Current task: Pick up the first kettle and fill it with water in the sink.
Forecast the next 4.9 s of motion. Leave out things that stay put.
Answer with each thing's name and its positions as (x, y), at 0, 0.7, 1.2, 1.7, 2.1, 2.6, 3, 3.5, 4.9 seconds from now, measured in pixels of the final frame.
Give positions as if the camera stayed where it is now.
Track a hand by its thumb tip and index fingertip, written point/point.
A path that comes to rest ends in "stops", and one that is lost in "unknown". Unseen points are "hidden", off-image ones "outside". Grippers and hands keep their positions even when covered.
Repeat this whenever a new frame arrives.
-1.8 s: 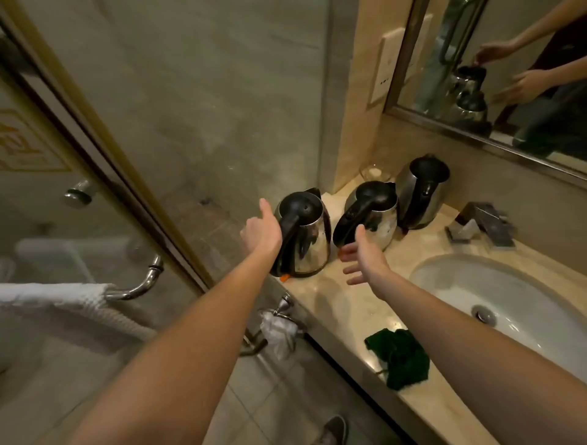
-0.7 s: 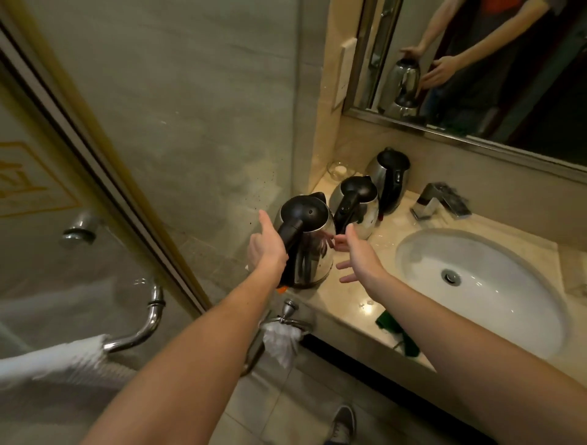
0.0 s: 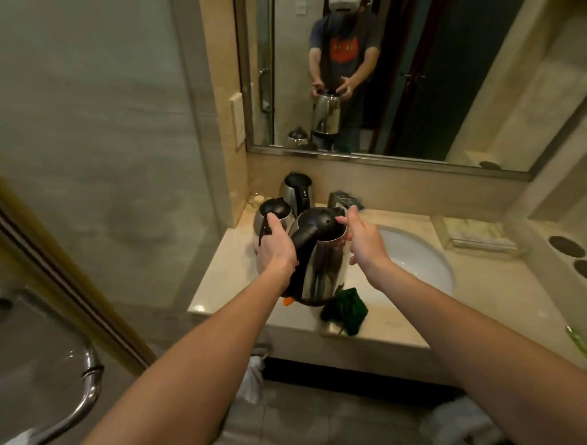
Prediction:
steel kettle with black lid and handle: (317, 257) (393, 240) (407, 240) (413, 237) (418, 241) (397, 238) (382, 234) (385, 231) (363, 240)
left hand: (269, 214)/(285, 236) (346, 188)/(355, 214) (360, 194)/(374, 221) (370, 192)/(378, 215) (374, 199)/(378, 226) (351, 200)/(353, 224) (343, 208)/(354, 226) (345, 211)/(355, 229) (328, 229)/(339, 247)
right hand: (356, 205)/(336, 216) (435, 188)/(408, 200) (444, 187)/(419, 203) (464, 195)/(441, 208) (449, 188)/(424, 204) (411, 181)/(394, 207) (399, 180)/(383, 190) (391, 176)/(377, 185) (364, 193)/(353, 201)

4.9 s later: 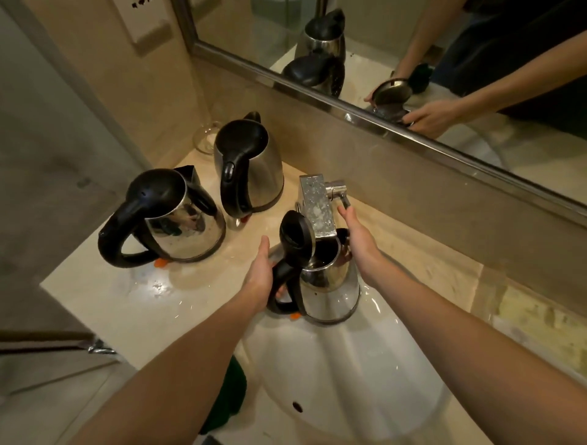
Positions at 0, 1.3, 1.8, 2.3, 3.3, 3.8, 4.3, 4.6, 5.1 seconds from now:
left hand: (268, 239)/(287, 264) (271, 234)/(294, 268) (268, 234)/(296, 267) (254, 237)/(274, 259) (255, 225)/(265, 250) (258, 226)/(265, 253) (263, 222)/(269, 251) (261, 224)/(267, 254) (257, 226)/(271, 255)
right hand: (352, 202)/(337, 203) (358, 203)/(342, 201) (355, 211)/(341, 209) (352, 212)/(338, 213) (364, 232)/(360, 220) (364, 243)/(360, 221) stops

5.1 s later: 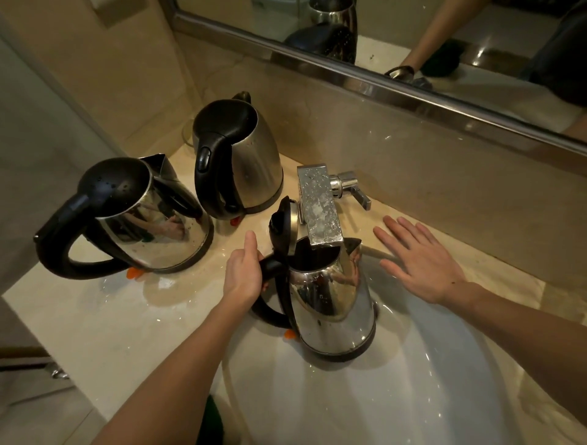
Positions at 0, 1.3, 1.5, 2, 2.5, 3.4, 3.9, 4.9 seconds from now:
left hand: (246, 230)/(265, 265) (238, 222)/(256, 253) (245, 223)/(257, 253) (246, 223)/(258, 254) (248, 224)/(258, 252) stops

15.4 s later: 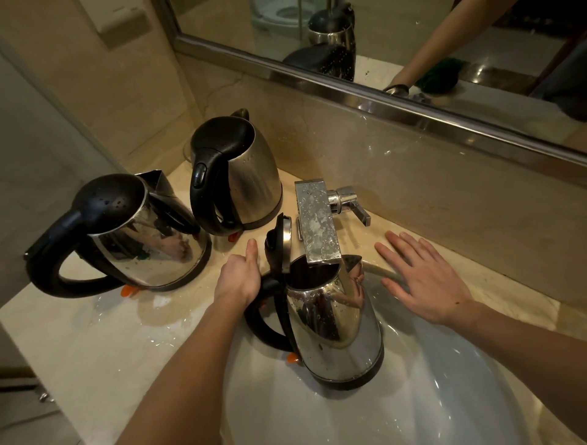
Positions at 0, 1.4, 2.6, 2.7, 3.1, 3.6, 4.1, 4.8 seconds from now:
left hand: (251, 237)/(254, 269) (245, 234)/(249, 258) stops

